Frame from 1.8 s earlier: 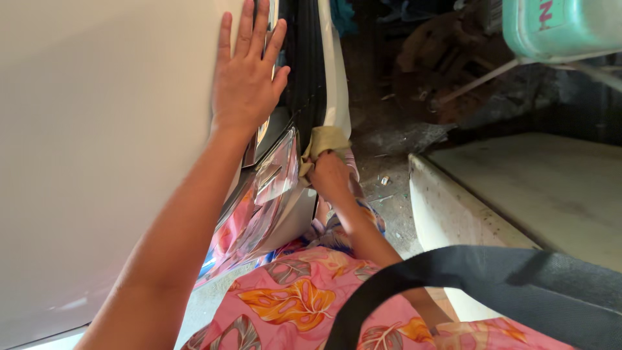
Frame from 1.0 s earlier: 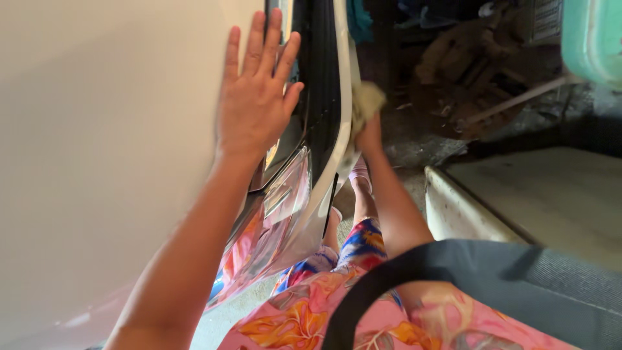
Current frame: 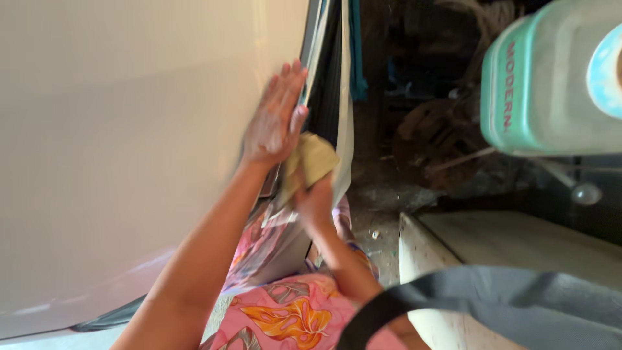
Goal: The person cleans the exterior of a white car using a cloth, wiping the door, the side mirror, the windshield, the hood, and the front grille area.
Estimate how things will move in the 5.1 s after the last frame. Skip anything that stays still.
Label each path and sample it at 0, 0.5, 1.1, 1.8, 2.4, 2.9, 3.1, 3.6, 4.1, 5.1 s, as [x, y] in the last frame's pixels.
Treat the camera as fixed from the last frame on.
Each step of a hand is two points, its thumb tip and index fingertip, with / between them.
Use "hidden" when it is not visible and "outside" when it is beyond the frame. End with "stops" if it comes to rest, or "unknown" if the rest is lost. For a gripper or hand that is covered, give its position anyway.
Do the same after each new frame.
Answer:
beige chamois cloth: [310, 163] [344, 72] [351, 25] [354, 41] [350, 46] [351, 61] [347, 53] [347, 81] [344, 30] [345, 58]
left hand: [307, 104]/[303, 67] [327, 145]/[322, 111] [355, 111]/[346, 71] [351, 107]/[345, 68] [350, 109]/[343, 71] [348, 106]/[339, 70] [349, 109]/[341, 72] [344, 104]/[335, 65] [345, 102]/[334, 63] [342, 100]/[330, 60]
right hand: [298, 174]/[312, 152] [329, 85]/[343, 68] [344, 21]/[356, 29] [357, 44]/[348, 52] [351, 50]/[353, 51] [350, 69]/[341, 66] [342, 67]/[342, 57] [348, 87]/[337, 85] [350, 39]/[344, 39] [340, 76]/[342, 58]

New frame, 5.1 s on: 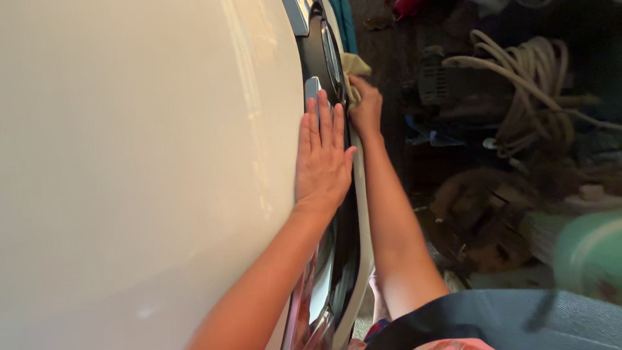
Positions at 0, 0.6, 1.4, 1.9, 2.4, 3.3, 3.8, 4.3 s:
beige chamois cloth: [354, 74] [331, 14] [342, 152] [362, 249] [369, 326] [392, 217] outside [121, 21]
left hand: [354, 147]/[335, 102] [346, 149]/[331, 107] [321, 162]/[300, 120] [329, 161]/[310, 140] unknown
right hand: [349, 95]/[350, 75] [338, 32]/[329, 13] [349, 184]/[339, 163] [364, 279]/[364, 249] [374, 324]/[381, 300] [387, 230]/[402, 197] outside [55, 80]/[19, 43]

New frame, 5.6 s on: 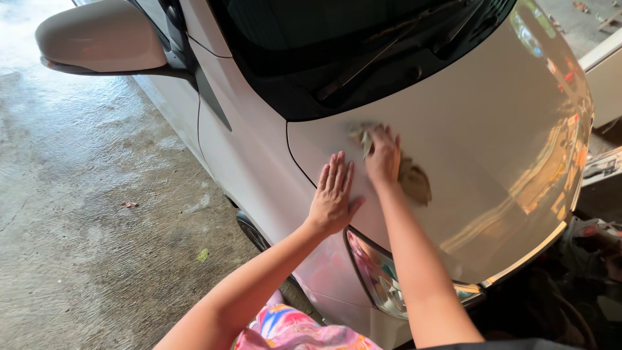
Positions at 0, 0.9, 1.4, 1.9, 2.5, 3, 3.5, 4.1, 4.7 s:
beige chamois cloth: [397, 165] [430, 133] [380, 143] [392, 138] [355, 147] [366, 132] [416, 16] outside outside
left hand: [363, 200]/[349, 162] [329, 135]/[334, 119] [329, 117]/[336, 106] [328, 149]/[332, 127] [318, 141]/[326, 116] [351, 94]/[360, 96] [420, 55]/[427, 36] [455, 23]/[465, 11] [447, 31]/[444, 32]
right hand: [372, 142]/[367, 125] [408, 105]/[413, 102] [379, 148]/[377, 134] [368, 110]/[388, 93] [312, 141]/[315, 129] [371, 137]/[384, 118] [388, 73]/[398, 64] [429, 40]/[433, 30] [427, 45]/[426, 42]

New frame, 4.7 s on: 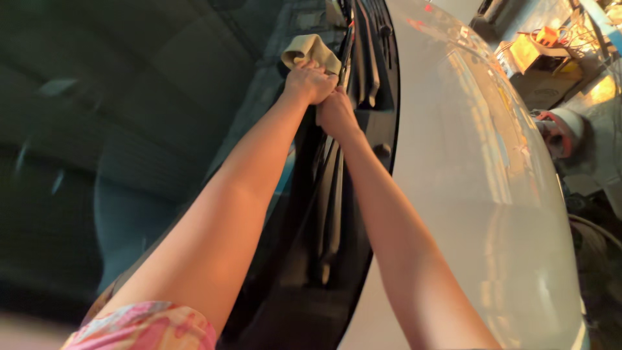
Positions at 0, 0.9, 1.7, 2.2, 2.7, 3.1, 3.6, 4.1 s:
beige chamois cloth: [310, 54] [355, 202] [375, 118] [369, 104] [373, 130] [371, 127] [338, 115] [349, 113]
left hand: [329, 83]/[325, 84] [336, 161]/[329, 161] [343, 158]/[336, 134] [322, 143]/[316, 111] [314, 144]/[310, 112] [308, 142]/[305, 114] stops
right hand: [321, 106]/[317, 104] [372, 185]/[359, 186] [354, 134]/[357, 124] [351, 116]/[351, 108] [348, 161]/[351, 147] [360, 138]/[369, 119] [321, 167]/[325, 155] [325, 150]/[326, 127]

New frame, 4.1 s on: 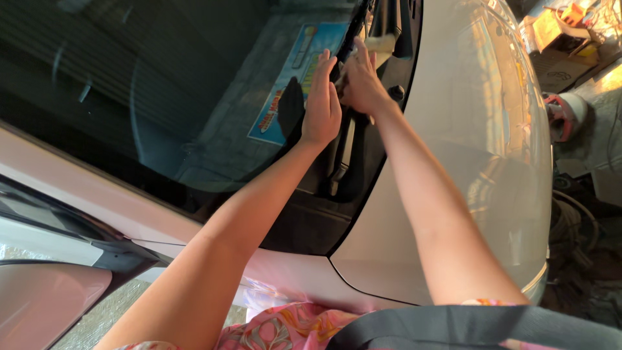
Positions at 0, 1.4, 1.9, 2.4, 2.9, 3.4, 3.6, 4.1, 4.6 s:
beige chamois cloth: [371, 52] [379, 97] [355, 75] [312, 17] outside [318, 47] outside [377, 9] [394, 13]
left hand: [331, 84]/[332, 57] [340, 87]/[345, 75] [276, 19]/[286, 9] [272, 17]/[278, 11] [296, 29]/[298, 21] [299, 41]/[300, 23] [312, 48]/[311, 26] [310, 43]/[310, 30] [307, 46]/[307, 37]
right hand: [343, 89]/[346, 66] [378, 114]/[394, 104] [357, 82]/[366, 72] [320, 5]/[326, 9] outside [329, 25]/[324, 22] outside [368, 11]/[367, 13] [396, 7]/[390, 2]

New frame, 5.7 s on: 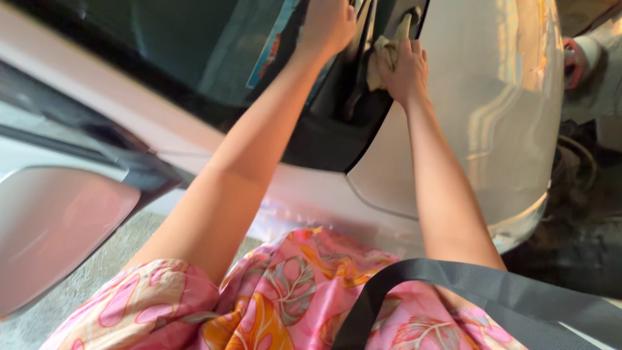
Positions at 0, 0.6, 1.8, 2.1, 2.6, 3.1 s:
beige chamois cloth: [385, 56] [371, 114] [53, 50] outside outside outside
right hand: [381, 61]/[400, 39] [362, 123]/[379, 106] [57, 60]/[52, 28] outside outside outside

